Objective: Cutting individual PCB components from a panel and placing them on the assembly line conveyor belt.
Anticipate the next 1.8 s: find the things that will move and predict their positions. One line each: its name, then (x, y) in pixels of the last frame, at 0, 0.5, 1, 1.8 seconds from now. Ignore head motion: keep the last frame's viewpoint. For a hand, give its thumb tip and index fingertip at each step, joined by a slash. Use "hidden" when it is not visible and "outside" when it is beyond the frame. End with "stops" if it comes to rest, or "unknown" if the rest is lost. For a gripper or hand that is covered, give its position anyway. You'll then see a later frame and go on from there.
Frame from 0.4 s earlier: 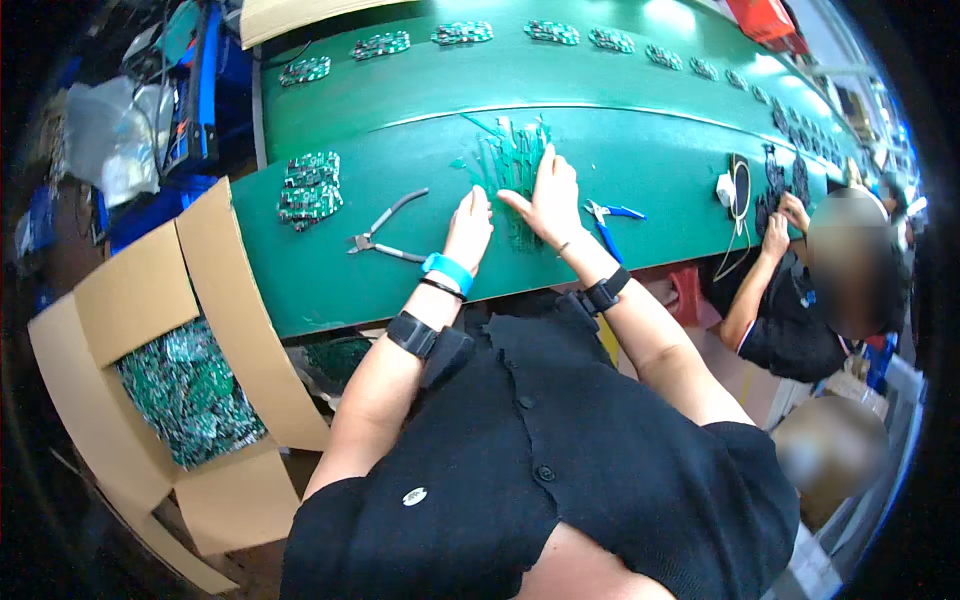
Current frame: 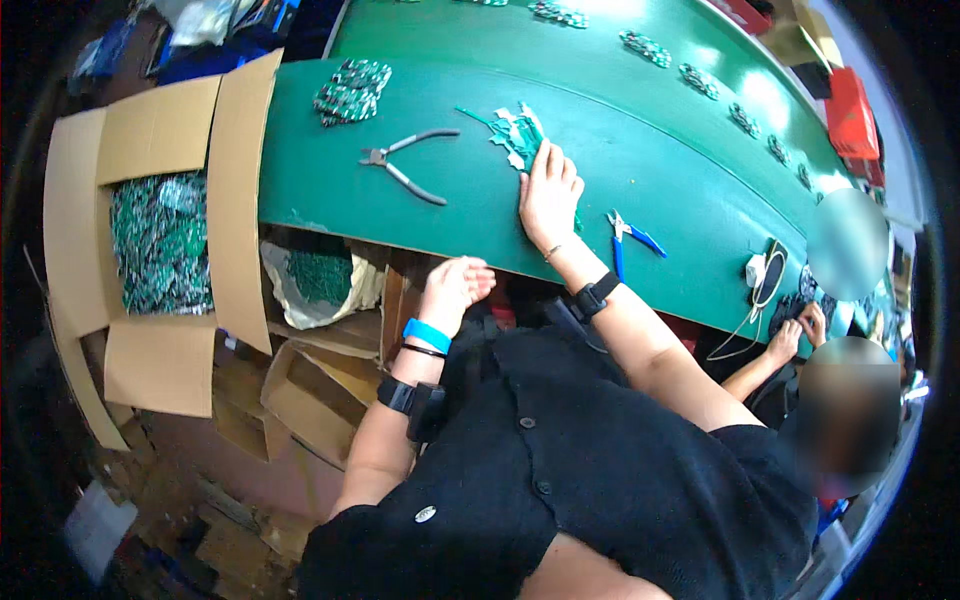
bunch of green PCB scrap strips: (523, 147) (532, 211) (524, 249) (546, 225)
left hand: (465, 258)/(481, 264) (511, 253)/(541, 246) (513, 252)/(548, 244) (511, 246)/(554, 242)
right hand: (522, 177)/(548, 141) (549, 253)/(556, 216) (548, 282)/(540, 251) (548, 260)/(573, 226)

